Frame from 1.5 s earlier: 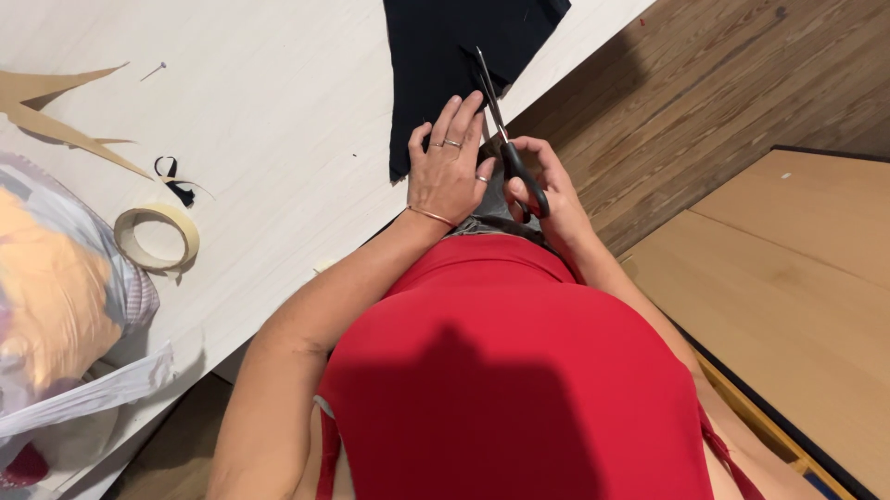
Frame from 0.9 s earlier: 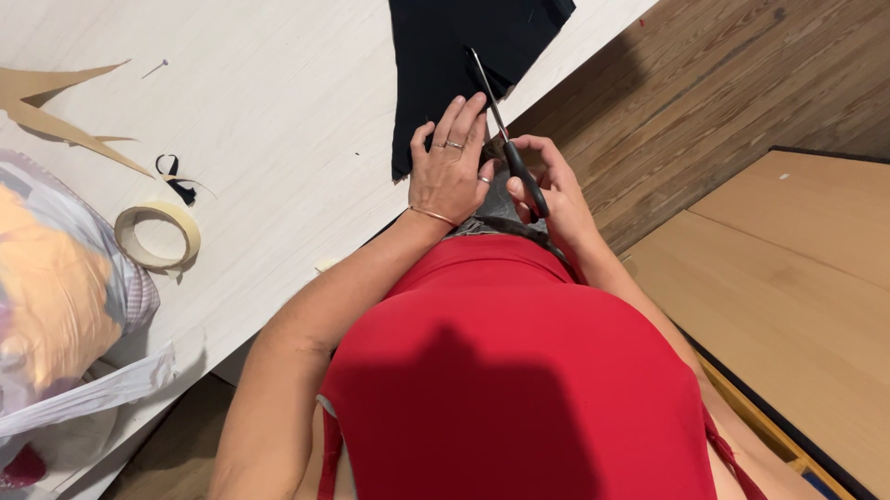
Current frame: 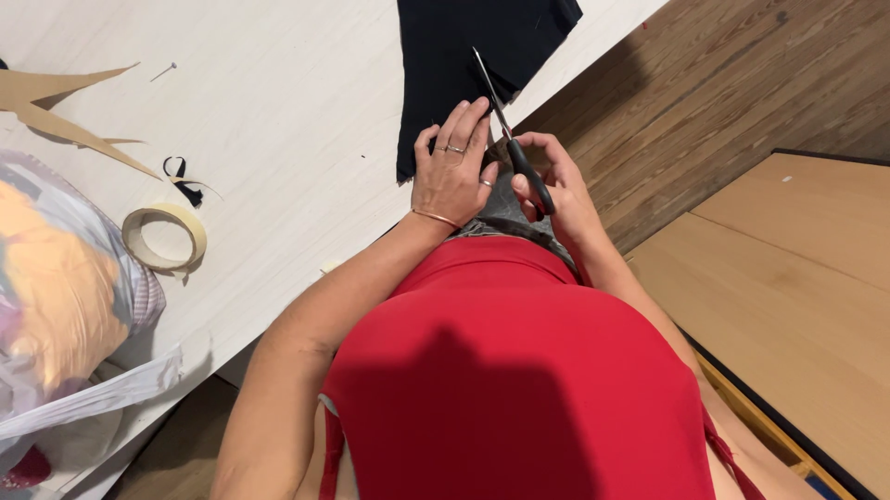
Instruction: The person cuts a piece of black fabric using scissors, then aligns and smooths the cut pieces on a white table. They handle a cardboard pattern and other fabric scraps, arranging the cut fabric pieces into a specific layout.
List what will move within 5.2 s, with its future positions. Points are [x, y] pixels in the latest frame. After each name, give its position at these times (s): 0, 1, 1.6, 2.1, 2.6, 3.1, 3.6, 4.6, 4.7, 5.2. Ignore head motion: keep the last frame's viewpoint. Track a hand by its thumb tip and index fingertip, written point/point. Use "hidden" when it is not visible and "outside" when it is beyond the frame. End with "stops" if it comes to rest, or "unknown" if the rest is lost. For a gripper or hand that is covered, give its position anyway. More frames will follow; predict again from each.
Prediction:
scissors with black and red handles: [510, 142] [478, 136] [458, 115] [459, 111] [555, 120] [534, 83] outside outside stops
black triangular fabric piece with slit: [464, 53] [402, 48] [399, 47] [402, 46] [381, 34] [385, 41] [385, 41] [290, 29] [316, 24] [392, 30]
large triangular cardboard pattern: hidden hidden hidden hidden hidden hidden hidden [343, 110] [347, 76] [354, 89]
small black fabric scrap: hidden hidden hidden hidden hidden [412, 145] [224, 204] stops
left hand: [499, 164]/[487, 118] [465, 147]/[441, 102] [456, 156]/[443, 101] [461, 153]/[443, 103] [455, 130]/[446, 74] [434, 194]/[442, 164] [340, 146]/[296, 123] [217, 144]/[189, 115] [231, 129]/[238, 96] [346, 118]/[326, 93]
right hand: [512, 180]/[516, 141] [495, 168]/[483, 144] [466, 149]/[468, 120] [469, 151]/[471, 116] [579, 172]/[565, 125] [550, 128]/[540, 80] outside outside outside [492, 80]/[490, 55]

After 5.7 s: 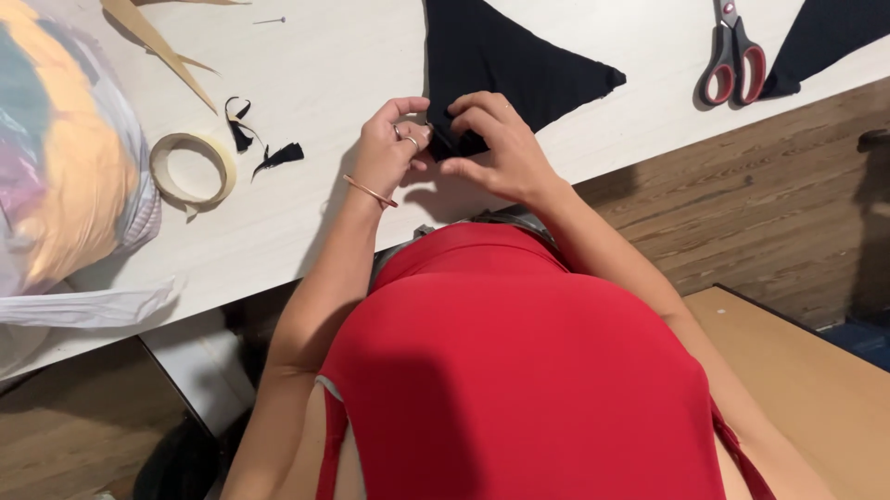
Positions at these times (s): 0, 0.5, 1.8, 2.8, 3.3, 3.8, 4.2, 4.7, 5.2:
black triangular fabric piece with slit: [498, 72] [491, 58] [601, 77] [616, 64] stops
black triangular fabric piece with slit: hidden hidden [480, 100] [487, 139] [477, 123] [471, 83] [314, 55] [504, 18] [504, 18]
large triangular cardboard pattern: [461, 115] [457, 125] [371, 79] [398, 108] [392, 103] [385, 68] [390, 3] outside outside
left hand: [422, 139]/[429, 107] [418, 83]/[435, 83] [308, 136]/[306, 120] [406, 140]/[424, 132] [443, 158]/[442, 147] [435, 137]/[438, 108] [440, 53]/[451, 19] [469, 103]/[470, 81] [316, 125]/[305, 131]
right hand: [442, 172]/[456, 135] [505, 87]/[500, 92] [502, 187]/[529, 123] [483, 155]/[493, 154] [469, 146]/[477, 149] [469, 104]/[474, 109] [494, 22]/[491, 33] [494, 113]/[502, 113] [402, 179]/[401, 162]

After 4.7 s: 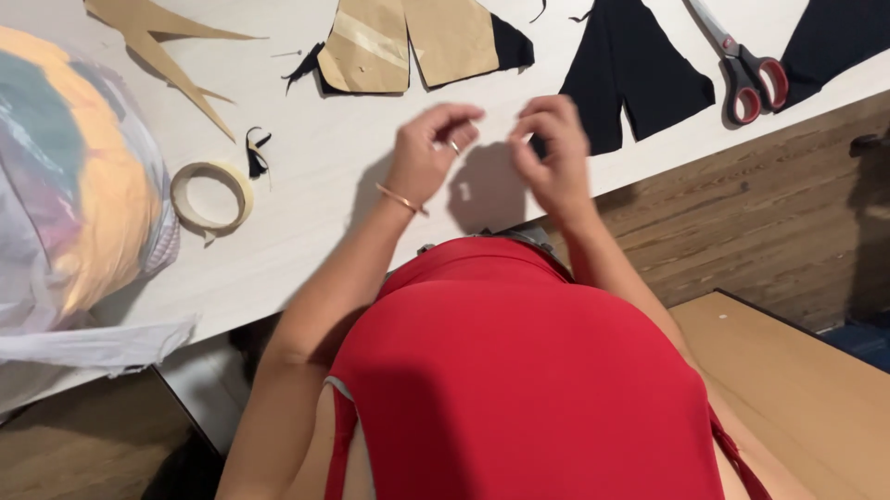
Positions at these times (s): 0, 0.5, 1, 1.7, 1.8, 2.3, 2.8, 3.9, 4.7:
narrow forked cardboard pattern: [143, 31] [143, 31] [147, 20] outside outside [517, 109] [595, 42] [564, 35] [522, 24]
left hand: [483, 129]/[484, 109] [332, 150]/[322, 156] [173, 24]/[121, 29] outside outside [518, 133]/[517, 155] [416, 104]/[445, 88] [523, 79]/[506, 97] [503, 114]/[513, 70]
right hand: [508, 138]/[515, 139] [419, 202]/[417, 186] [457, 175]/[454, 164] [470, 162]/[464, 157] [470, 157]/[465, 159] [525, 146]/[513, 108] [599, 20]/[610, 13] [534, 42]/[535, 43] [520, 22]/[525, 5]

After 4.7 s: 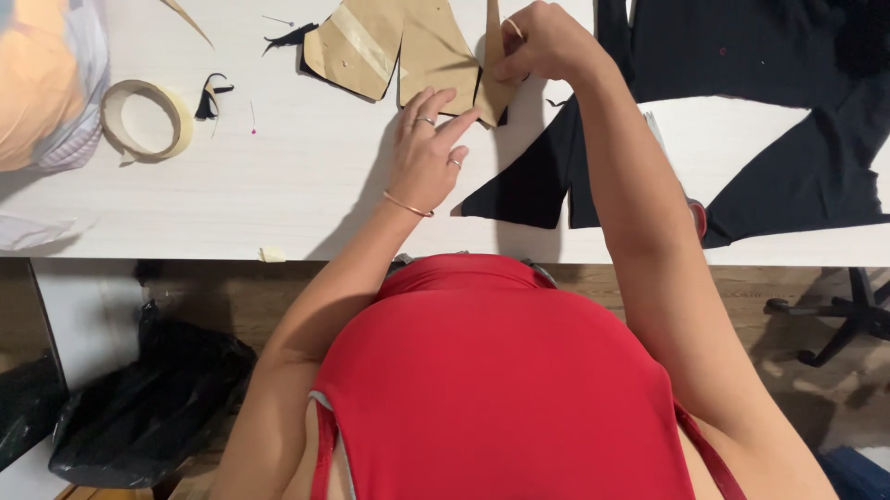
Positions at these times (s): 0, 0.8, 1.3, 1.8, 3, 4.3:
narrow forked cardboard pattern: [494, 76] [489, 88] [485, 118] [483, 96] [192, 11] [117, 18]
left hand: [459, 149]/[477, 114] [444, 148]/[463, 120] [477, 133]/[475, 150] [470, 121]/[462, 107] [205, 63]/[226, 9] [308, 96]/[329, 75]
right hand: [502, 77]/[511, 64] [504, 98]/[501, 100] [503, 121]/[501, 133] [534, 115]/[517, 106] [493, 139]/[483, 132] [345, 28]/[355, 36]

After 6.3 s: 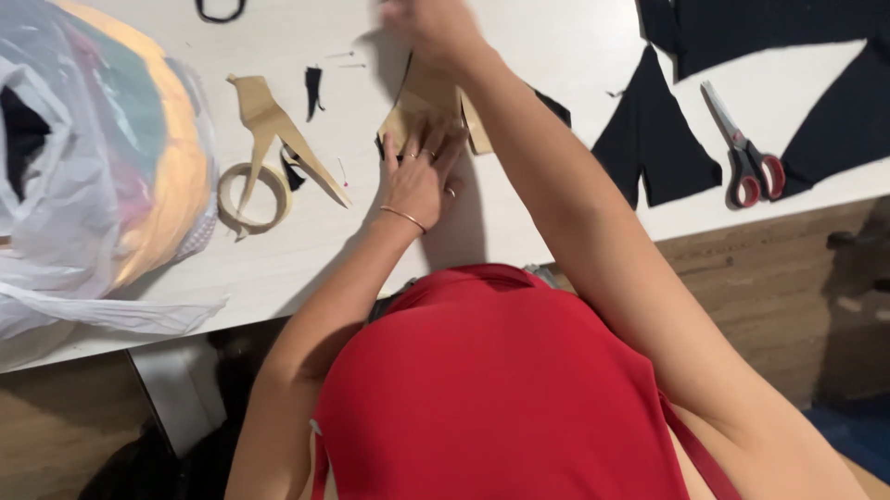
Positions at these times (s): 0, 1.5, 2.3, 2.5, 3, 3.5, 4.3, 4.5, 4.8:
large triangular cardboard pattern: [445, 100] [445, 100] [445, 100] [445, 100] [445, 100] [474, 93] stops
left hand: [459, 182]/[466, 130] [472, 197]/[480, 147] [477, 195]/[480, 145] [477, 189]/[477, 132] [472, 90]/[467, 33] [437, 45]/[447, 29] [549, 143]/[563, 115] [550, 131]/[557, 129] [541, 136]/[551, 135]
right hand: [366, 13]/[374, 10] [470, 18]/outside outside [592, 37]/[612, 10] [473, 166]/[477, 134] [477, 165]/[487, 133] [658, 149]/[646, 138] [580, 147]/[585, 109] [572, 121]/[583, 122]

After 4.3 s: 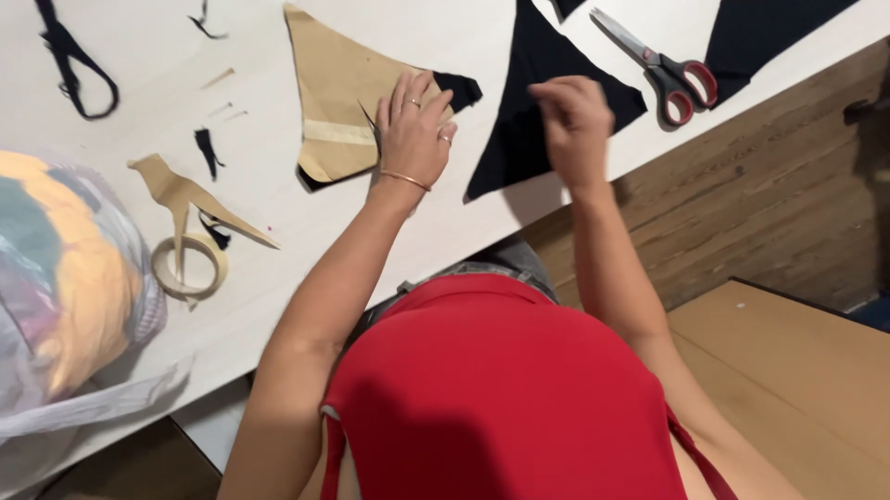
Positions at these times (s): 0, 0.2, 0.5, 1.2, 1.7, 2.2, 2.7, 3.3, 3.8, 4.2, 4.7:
black triangular fabric piece with slit: [535, 111] [535, 111] [535, 111] [535, 111] [525, 139] [515, 145] [500, 158] [520, 153] stops
large triangular cardboard pattern: [350, 97] [350, 97] [350, 97] [350, 97] [350, 97] [350, 97] [350, 97] [356, 103] [346, 96] [217, 60] [91, 65]
left hand: [447, 124]/[451, 92] [442, 112]/[448, 108] [434, 120]/[443, 116] [482, 172]/[472, 164] [436, 202]/[434, 198] [418, 209]/[415, 204] [406, 218]/[402, 213] [319, 163]/[284, 142] [244, 119]/[240, 103] [83, 57]/[88, 50] [39, 76]/[51, 79]
right hand: [546, 97]/[529, 90] [478, 118]/[464, 80] [461, 95]/[473, 93] [562, 73]/[554, 72] [483, 171]/[516, 119] [472, 192]/[449, 184] [492, 78]/[492, 57] [451, 107]/[438, 105] [450, 105]/[438, 105] [460, 109]/[439, 98] [454, 115]/[436, 101]

